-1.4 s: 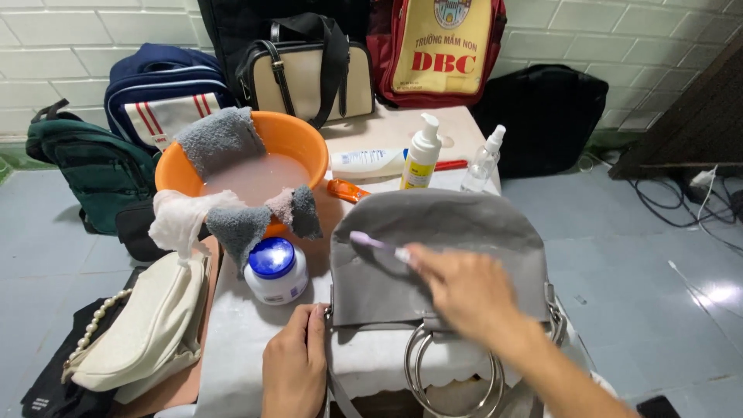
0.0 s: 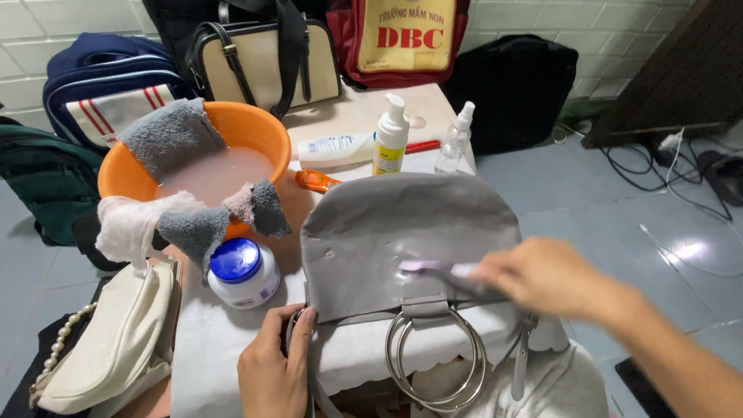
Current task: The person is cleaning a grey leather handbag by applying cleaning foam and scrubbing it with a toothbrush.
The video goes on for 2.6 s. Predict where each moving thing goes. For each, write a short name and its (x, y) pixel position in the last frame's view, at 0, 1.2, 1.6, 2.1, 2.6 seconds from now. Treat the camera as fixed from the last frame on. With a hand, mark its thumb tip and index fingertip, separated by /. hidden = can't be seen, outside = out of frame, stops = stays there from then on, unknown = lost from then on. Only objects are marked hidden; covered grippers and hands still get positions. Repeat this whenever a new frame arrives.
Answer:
purple and white toothbrush: (457, 269) (452, 271) (465, 289) (479, 311) (528, 317)
right hand: (486, 266)/(490, 283) (467, 283)/(480, 305) (493, 292)/(500, 313) (510, 331)/(515, 349) (536, 349)/(528, 364)

